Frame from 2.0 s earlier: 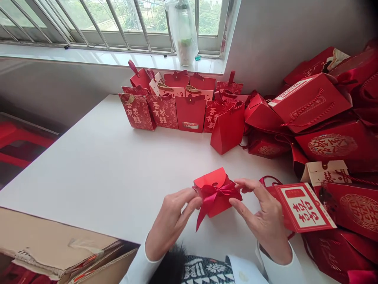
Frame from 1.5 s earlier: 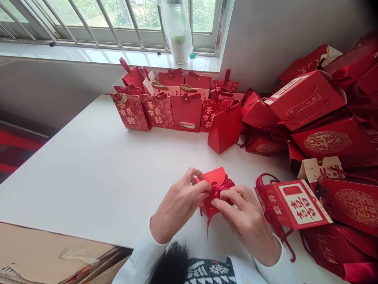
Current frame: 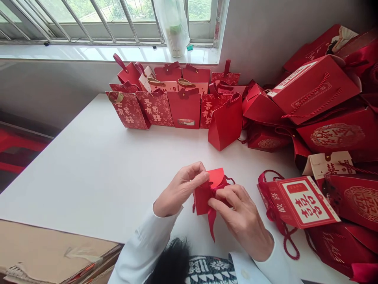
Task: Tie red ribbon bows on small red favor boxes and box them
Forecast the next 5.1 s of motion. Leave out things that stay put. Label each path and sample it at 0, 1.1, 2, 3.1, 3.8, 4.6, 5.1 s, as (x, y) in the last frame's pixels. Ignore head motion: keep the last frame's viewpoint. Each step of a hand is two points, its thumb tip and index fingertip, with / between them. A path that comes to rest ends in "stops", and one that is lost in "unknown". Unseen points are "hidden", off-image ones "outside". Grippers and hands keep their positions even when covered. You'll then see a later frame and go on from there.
left hand: (211, 172)/(203, 184) (208, 171)/(204, 178) (208, 169)/(205, 171) (204, 175)/(202, 166) (208, 172)/(207, 168) (207, 176)/(205, 170) (203, 177)/(204, 174)
right hand: (220, 201)/(209, 203) (224, 195)/(229, 201) (224, 180)/(226, 170) (225, 183)/(235, 175) (227, 179)/(233, 172) (226, 182)/(235, 175) (247, 176)/(245, 168)

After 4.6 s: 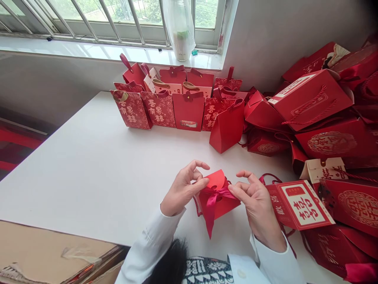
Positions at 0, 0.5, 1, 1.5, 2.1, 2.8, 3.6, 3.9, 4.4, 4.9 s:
small plain red favor box with ribbon bow: (217, 196) (218, 196) (225, 197) (226, 201) (223, 198) (222, 197) (221, 198) (223, 201) (221, 202) (217, 201)
left hand: (211, 177)/(209, 171) (207, 177)/(208, 175) (230, 188)/(228, 193) (221, 178)/(220, 186) (214, 178)/(215, 178) (221, 188)/(213, 195) (221, 176)/(211, 186) (223, 179)/(214, 184) (219, 177)/(214, 178) (216, 177)/(213, 177)
right hand: (230, 183)/(238, 176) (250, 178)/(248, 170) (241, 190)/(238, 186) (248, 208)/(246, 213) (237, 217)/(243, 201) (239, 208)/(244, 226) (233, 254)/(239, 266) (251, 213)/(250, 212) (223, 191)/(225, 180) (223, 193)/(222, 188)

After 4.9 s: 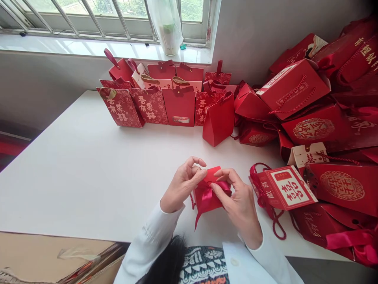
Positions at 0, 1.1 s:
small plain red favor box with ribbon bow: (210, 191) (219, 191)
left hand: (208, 168)/(205, 169) (220, 176)/(215, 185)
right hand: (216, 183)/(215, 179) (225, 211)/(230, 220)

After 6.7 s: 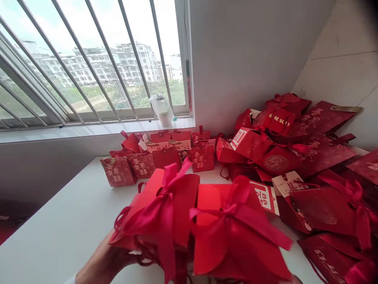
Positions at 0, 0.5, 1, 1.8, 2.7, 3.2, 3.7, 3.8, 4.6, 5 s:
small red favor box with white double-happiness panel: (262, 197) (262, 197) (252, 200) (236, 207) (218, 212) (214, 205) (217, 215) (217, 217) (219, 226) (213, 218)
stack of red gift boxes with bows and cord handles: (192, 237) (127, 185) (136, 175) stops

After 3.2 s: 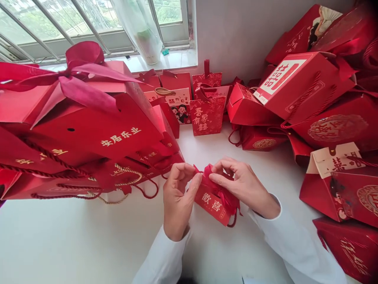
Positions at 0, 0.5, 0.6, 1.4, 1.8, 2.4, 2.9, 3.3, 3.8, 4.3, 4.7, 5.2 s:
small red favor box with white double-happiness panel: (215, 197) (218, 209) (217, 211) (219, 220) (212, 210) (215, 210) (220, 217) (214, 212) (216, 210) (220, 208) (223, 207) (218, 209)
left hand: (200, 174)/(195, 174) (226, 174)/(225, 168) (224, 174)/(227, 168) (234, 180)/(239, 177) (215, 225)/(204, 222) (205, 220)/(215, 220) (208, 209)/(213, 212) (197, 211)/(205, 206) (193, 194)/(196, 205) (227, 232)/(237, 216) (219, 190)/(227, 192) (205, 207)/(203, 197)
right hand: (210, 173)/(213, 179) (220, 187)/(230, 194) (221, 189)/(231, 196) (226, 203)/(227, 208) (231, 192)/(221, 193) (227, 185)/(208, 165) (232, 198)/(223, 205) (236, 193)/(233, 196) (232, 222)/(251, 232) (235, 216)/(247, 227) (233, 223)/(252, 236) (247, 221)/(253, 208)

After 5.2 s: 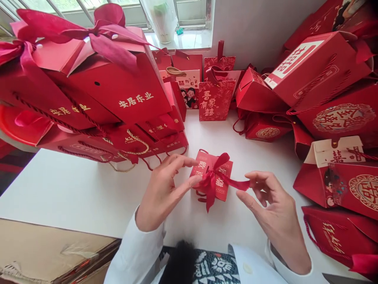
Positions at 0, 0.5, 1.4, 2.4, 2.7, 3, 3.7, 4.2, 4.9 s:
small red favor box with white double-happiness panel: (212, 175) (212, 176) (208, 176) (210, 177) (207, 178) (203, 180) stops
left hand: (201, 173)/(200, 166) (196, 172)/(201, 175) (197, 179)/(201, 174) (206, 163)/(201, 172) (204, 160)/(199, 170) (201, 159)/(193, 168) (211, 173)/(207, 179) (208, 178)/(205, 182) (208, 173)/(205, 179)
right hand: (237, 190)/(244, 182) (215, 182)/(218, 190) (217, 183)/(219, 192) (235, 159)/(232, 154) (219, 163)/(217, 168) (222, 170)/(220, 174) (223, 172)/(223, 176) (222, 171)/(222, 175) (219, 186)/(218, 182)

